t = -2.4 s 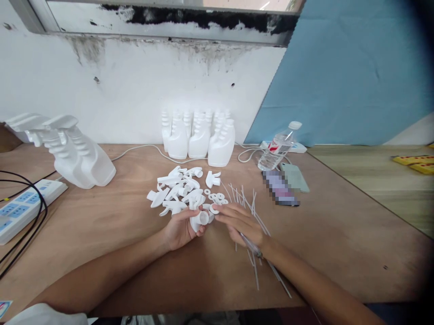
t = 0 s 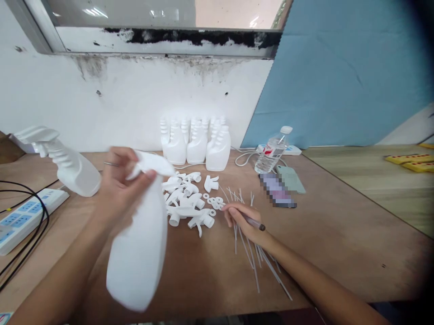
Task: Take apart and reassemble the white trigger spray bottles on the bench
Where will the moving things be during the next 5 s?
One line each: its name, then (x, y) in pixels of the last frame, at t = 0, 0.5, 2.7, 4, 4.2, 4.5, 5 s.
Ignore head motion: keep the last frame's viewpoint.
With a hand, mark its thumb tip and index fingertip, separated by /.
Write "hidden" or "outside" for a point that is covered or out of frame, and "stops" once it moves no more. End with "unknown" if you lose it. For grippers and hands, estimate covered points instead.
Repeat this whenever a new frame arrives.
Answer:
metal tweezers: (250, 220) (242, 231) (259, 180) (251, 190) (251, 195) (253, 200) (258, 210)
white plastic bottle body: (139, 248) (190, 293) (160, 202) (199, 151) stops
white trigger spray head: (149, 164) (219, 235) (288, 176) (261, 174) (258, 172) (239, 190) (228, 222)
thin plastic dip tube: hidden hidden (244, 168) (254, 215) (270, 224) (255, 233) (249, 246)
left hand: (155, 172)/(134, 163) (221, 254)/(222, 226) (174, 161)/(179, 174) (192, 151)/(185, 143) (203, 174)/(199, 170) (229, 256)/(227, 254) (217, 243)/(223, 233)
right hand: (231, 210)/(223, 211) (228, 247)/(220, 230) (278, 179)/(271, 180) (264, 181)/(259, 182) (262, 179)/(263, 190) (248, 192)/(252, 197) (241, 217)/(232, 219)

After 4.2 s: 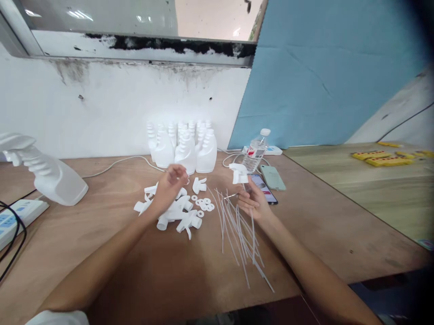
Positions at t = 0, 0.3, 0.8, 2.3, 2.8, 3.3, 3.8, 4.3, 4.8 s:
metal tweezers: (234, 195) (236, 200) (239, 209) hidden (221, 219) (229, 223) (224, 218) (217, 220) (219, 237)
white trigger spray head: (239, 172) (222, 190) (212, 222) (177, 214) (181, 222) (188, 224) (188, 223) (180, 220) (181, 222)
thin plastic dip tube: (252, 221) (237, 231) (231, 244) hidden hidden hidden hidden hidden hidden
left hand: (187, 177)/(184, 173) (211, 255)/(212, 253) (201, 243)/(208, 234) (173, 205)/(186, 221) (180, 208)/(186, 228) (192, 216)/(196, 233) (191, 216)/(194, 233) (180, 208)/(185, 226) (181, 208)/(186, 226)
right hand: (243, 179)/(244, 190) (231, 192)/(235, 196) (224, 216)/(217, 219) unknown

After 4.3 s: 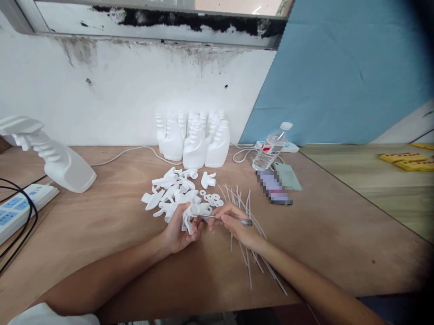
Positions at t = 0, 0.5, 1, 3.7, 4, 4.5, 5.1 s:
metal tweezers: (231, 219) (233, 238) (229, 245) (251, 211) (250, 211) (252, 213) (248, 211)
white plastic bottle body: (69, 169) (69, 169) (69, 169) (71, 164) (73, 163) (66, 167) (57, 171)
white trigger spray head: (23, 129) (23, 129) (23, 129) (30, 127) (40, 128) (17, 137) outside
left hand: (190, 203)/(195, 222) (191, 203)/(196, 222) (193, 206)/(197, 229) (87, 162)/(65, 165) (90, 161)/(68, 162) unknown
right hand: (223, 218)/(219, 219) (220, 233)/(206, 228) (214, 240)/(201, 228) (238, 199)/(224, 188) (236, 200)/(223, 190) (236, 200)/(224, 193) (234, 200)/(222, 193)

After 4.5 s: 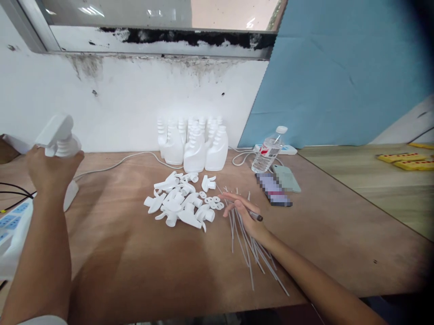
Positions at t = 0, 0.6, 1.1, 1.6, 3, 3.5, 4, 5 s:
metal tweezers: (251, 213) (247, 212) (248, 212) (251, 210) (271, 206) (275, 201) (267, 202) (245, 237)
white plastic bottle body: (73, 173) (65, 177) (86, 169) (162, 179) (150, 189) (166, 152) (171, 152) (171, 155)
white trigger spray head: (29, 146) (1, 157) (14, 156) (212, 220) (260, 189) (263, 186) (253, 189) (231, 232)
thin plastic dip tube: hidden hidden hidden hidden (226, 182) (240, 171) (228, 168) (215, 193)
right hand: (236, 202)/(224, 195) (233, 202)/(222, 195) (233, 201)/(221, 196) (241, 203)/(225, 211) (252, 193)/(258, 187) (253, 189)/(261, 182) (247, 193)/(252, 185) (241, 244)/(223, 219)

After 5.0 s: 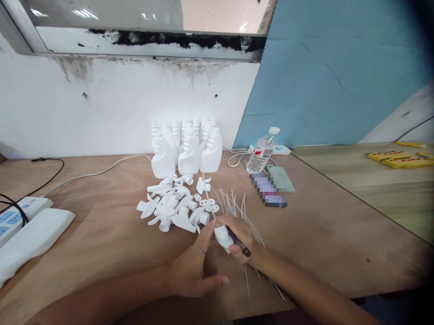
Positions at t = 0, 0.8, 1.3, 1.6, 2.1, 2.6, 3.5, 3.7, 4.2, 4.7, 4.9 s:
metal tweezers: (237, 242) (230, 253) (227, 257) (230, 251) (242, 222) (238, 226) (237, 226) (235, 217) (234, 226) (246, 261) (244, 260)
white trigger spray head: (223, 237) (194, 239) (200, 235) (200, 233) (192, 230) (194, 233) (196, 229) (194, 228) (196, 238) (200, 242) (199, 240)
thin plastic dip tube: (207, 196) (232, 208) (251, 217) (250, 212) (217, 193) hidden hidden hidden hidden hidden hidden
left hand: (226, 284)/(213, 222) (206, 250)/(204, 233) (207, 236)/(203, 229) (206, 231)/(203, 228) (187, 212)/(199, 224) (196, 215)/(199, 228) (201, 222)/(196, 225) (198, 220)/(195, 223) (199, 219)/(199, 233) (205, 223)/(202, 238) (203, 221)/(200, 241)
right hand: (233, 250)/(216, 223) (217, 235)/(208, 235) (214, 238)/(207, 234) (217, 234)/(207, 229) (236, 223)/(222, 205) (231, 220)/(224, 230) (222, 214)/(217, 231) (224, 207)/(220, 227) (224, 218)/(225, 240) (223, 260)/(242, 262) (222, 261)/(237, 265)

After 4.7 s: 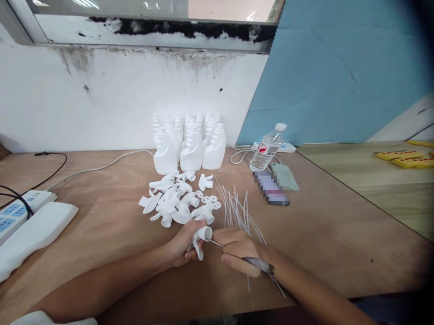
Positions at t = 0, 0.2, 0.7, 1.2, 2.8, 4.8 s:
metal tweezers: (248, 259) (246, 258) (250, 242) (250, 261) (246, 216) (241, 206)
white trigger spray head: (201, 238) (201, 236) (205, 245) (202, 240) (204, 216) (188, 230)
left hand: (207, 220)/(204, 235) (204, 218)/(202, 237) (212, 224)/(208, 238) (208, 221)/(204, 235) (210, 227)/(208, 212) unknown
right hand: (225, 257)/(244, 260) (225, 258)/(239, 263) (231, 247)/(248, 249) (226, 257)/(245, 260) (231, 201)/(223, 188) (239, 193)/(227, 206)

